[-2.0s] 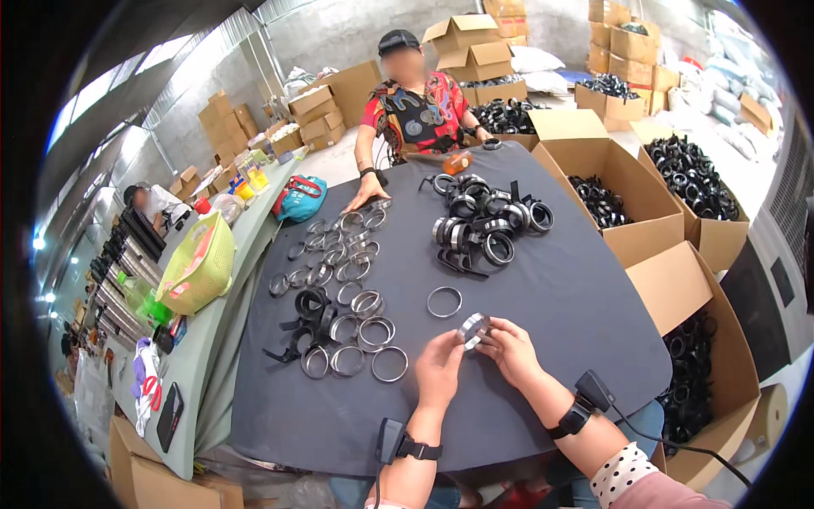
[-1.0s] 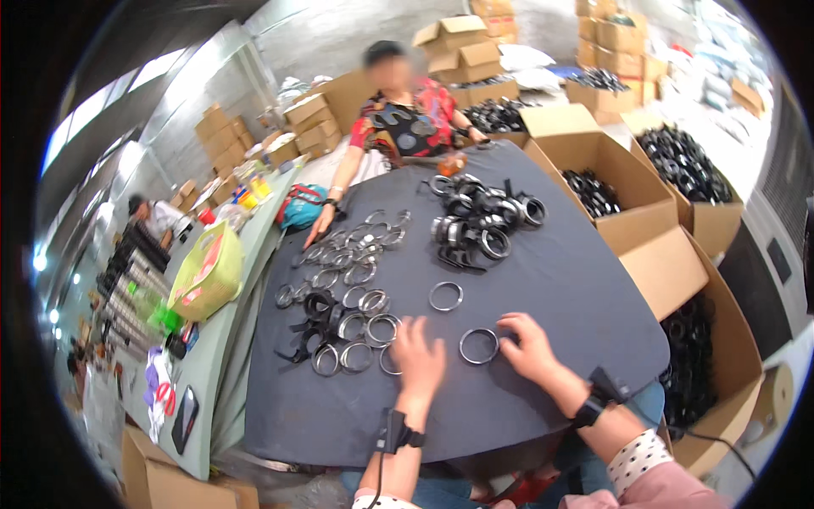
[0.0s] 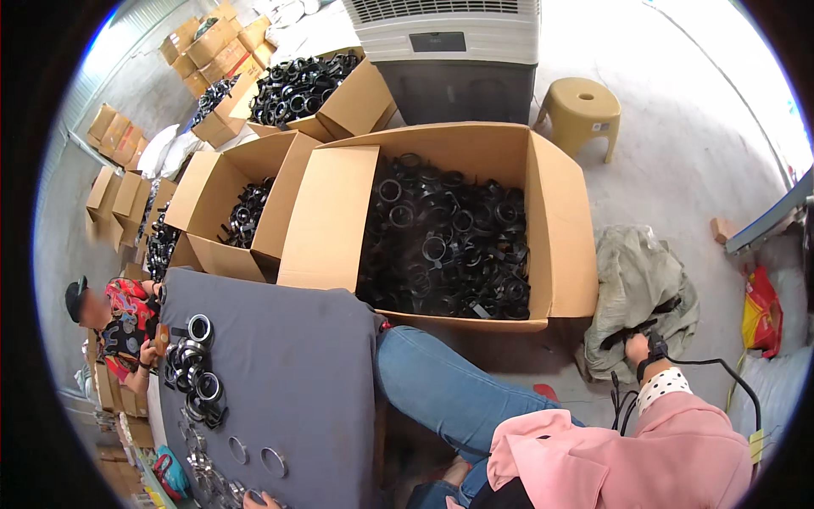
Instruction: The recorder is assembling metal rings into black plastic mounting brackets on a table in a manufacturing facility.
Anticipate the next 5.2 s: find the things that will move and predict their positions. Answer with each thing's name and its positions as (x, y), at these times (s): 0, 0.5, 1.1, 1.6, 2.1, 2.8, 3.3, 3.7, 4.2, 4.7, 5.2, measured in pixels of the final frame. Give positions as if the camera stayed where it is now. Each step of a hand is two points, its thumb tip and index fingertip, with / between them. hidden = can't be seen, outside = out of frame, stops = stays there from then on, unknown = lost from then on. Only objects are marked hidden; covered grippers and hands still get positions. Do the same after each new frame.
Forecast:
bunch of black plastic brackets: hidden hidden hidden hidden hidden hidden hidden (223, 289) (258, 423) (268, 453) (268, 453)
right hand: (626, 338)/(632, 336) (553, 199)/(548, 193) (501, 295)/(489, 258) (444, 285)/(430, 255) (420, 280)/(408, 254) (300, 306)/(290, 282) unknown

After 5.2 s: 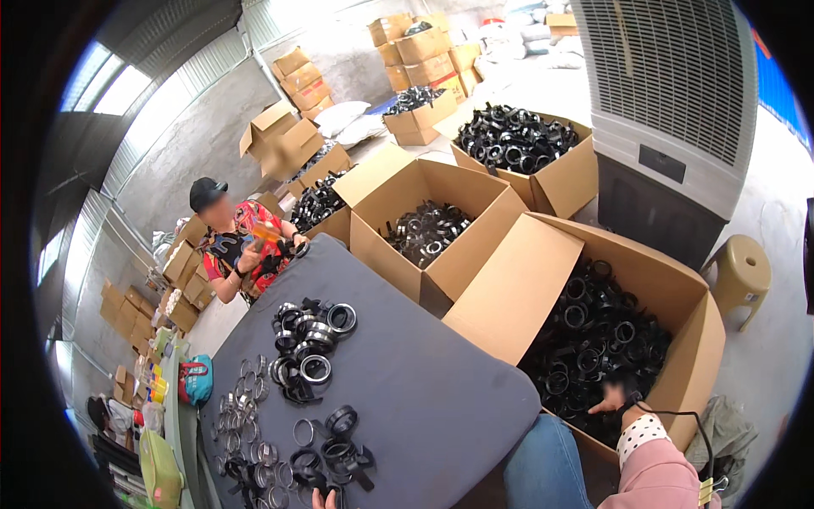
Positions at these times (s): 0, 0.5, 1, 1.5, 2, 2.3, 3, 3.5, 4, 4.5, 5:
silver metal ring: (304, 433) (304, 433) (304, 433) (304, 433) (304, 433) (304, 433) (304, 433) (304, 433) (316, 422) (309, 481) (394, 490)
bunch of black plastic brackets: hidden hidden hidden (618, 395) (613, 270) (413, 385) (390, 428) stops
black plastic mounting bracket: hidden hidden hidden hidden hidden hidden (395, 457) (323, 485) (332, 491) (328, 493) outside
left hand: outside/(332, 490) outside/(334, 489) (362, 505)/(341, 485) (372, 496)/(351, 482) (359, 495)/(342, 488) (376, 499)/(361, 492) (387, 505)/(345, 489) (323, 508)/outside outside/(316, 492) (330, 508)/(320, 495) outside/(368, 508)
right hand: (589, 414)/(610, 383) (569, 427)/(593, 400) (581, 429)/(590, 408) (600, 399)/(603, 379) (614, 299)/(600, 265) (411, 403)/(404, 347) (395, 462)/(392, 457) (321, 443)/(322, 432) (323, 431)/(308, 404) (314, 464)/(305, 458) (411, 476)/(409, 471)

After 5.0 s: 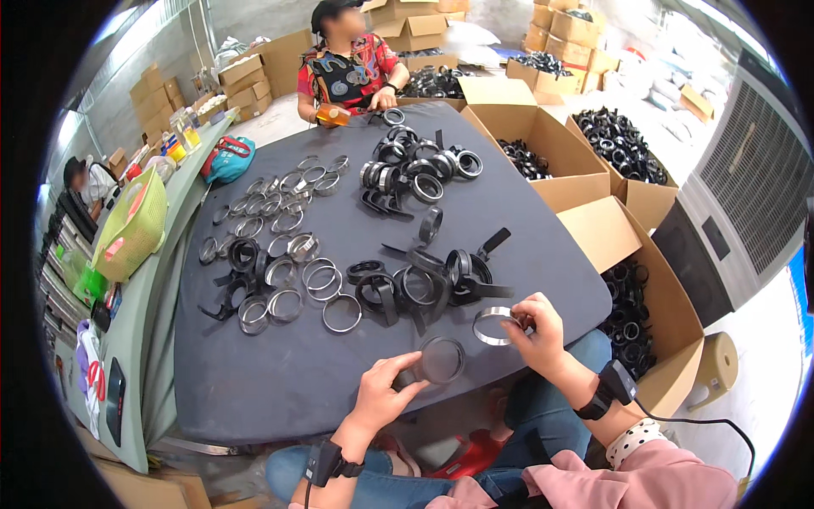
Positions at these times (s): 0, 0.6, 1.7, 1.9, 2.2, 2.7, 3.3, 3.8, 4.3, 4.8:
silver metal ring: (496, 326) (487, 334) (446, 353) (442, 352) (438, 354) (440, 357) (435, 354) (518, 218) (444, 196) (444, 196)
black plastic mounting bracket: (438, 361) (436, 359) (437, 356) (434, 355) (430, 356) (434, 359) (430, 356) (513, 214) (434, 192) (434, 192)
black plastic mounting bracket: (430, 227) (430, 227) (430, 227) (430, 227) (430, 227) (430, 227) (430, 227) (430, 227) (430, 227) (418, 275)
left hand: (425, 384)/(417, 355) (424, 378)/(415, 351) (426, 379)/(420, 350) (428, 378)/(419, 350) (431, 381)/(423, 351) (434, 384)/(427, 354) (434, 378)/(425, 349) (373, 346)/(358, 328) unknown
right hand: (503, 323)/(514, 312) (492, 353)/(497, 310) (450, 378)/(449, 328) (448, 377)/(447, 328) (446, 379)/(443, 331) (448, 382)/(443, 335) (442, 380)/(438, 332) (512, 204)/(524, 204) (448, 236)/(430, 209) (420, 259)/(420, 257)

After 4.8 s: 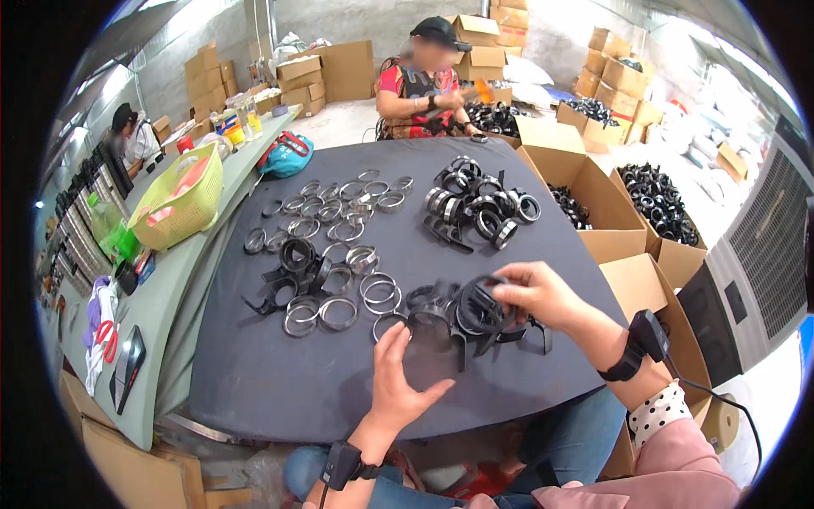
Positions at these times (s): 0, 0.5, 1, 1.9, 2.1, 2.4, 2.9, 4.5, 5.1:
silver metal ring: (390, 330) (390, 330) (407, 340) (521, 372) (532, 372) (545, 370) (526, 382) (471, 381) (506, 315)
black plastic mounting bracket: (485, 305) (419, 348) (338, 328) (460, 375) (458, 377) (463, 381) (465, 381) (465, 379) (501, 323)
left hand: (451, 381)/(406, 329) (416, 380)/(387, 353) (346, 351)/(319, 343) (455, 396)/(435, 374) (456, 397)/(436, 376) (459, 400)/(439, 378) (460, 401)/(442, 378) (470, 403)/(456, 388) (448, 387)/(417, 344)
right hand: (493, 291)/(489, 289) (450, 315)/(442, 318) (431, 365)/(428, 359) (519, 397)/(532, 351) (529, 391)/(547, 369) (533, 393)/(570, 359) (519, 406)/(540, 356) (465, 398)/(477, 354) (498, 332)/(512, 291)

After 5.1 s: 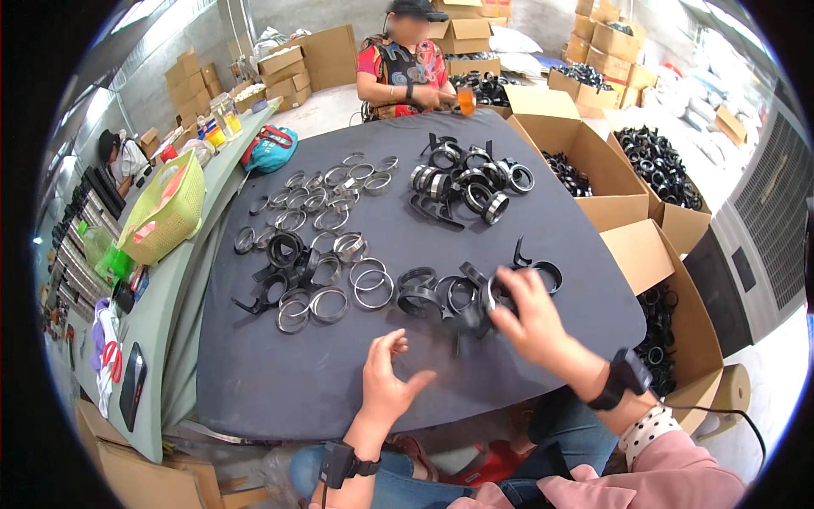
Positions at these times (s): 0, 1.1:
black plastic mounting bracket: (491, 305) (424, 225)
left hand: (441, 376)/(405, 333) (403, 351)/(382, 340)
right hand: (488, 315)/(501, 270) (384, 311)/(384, 278)

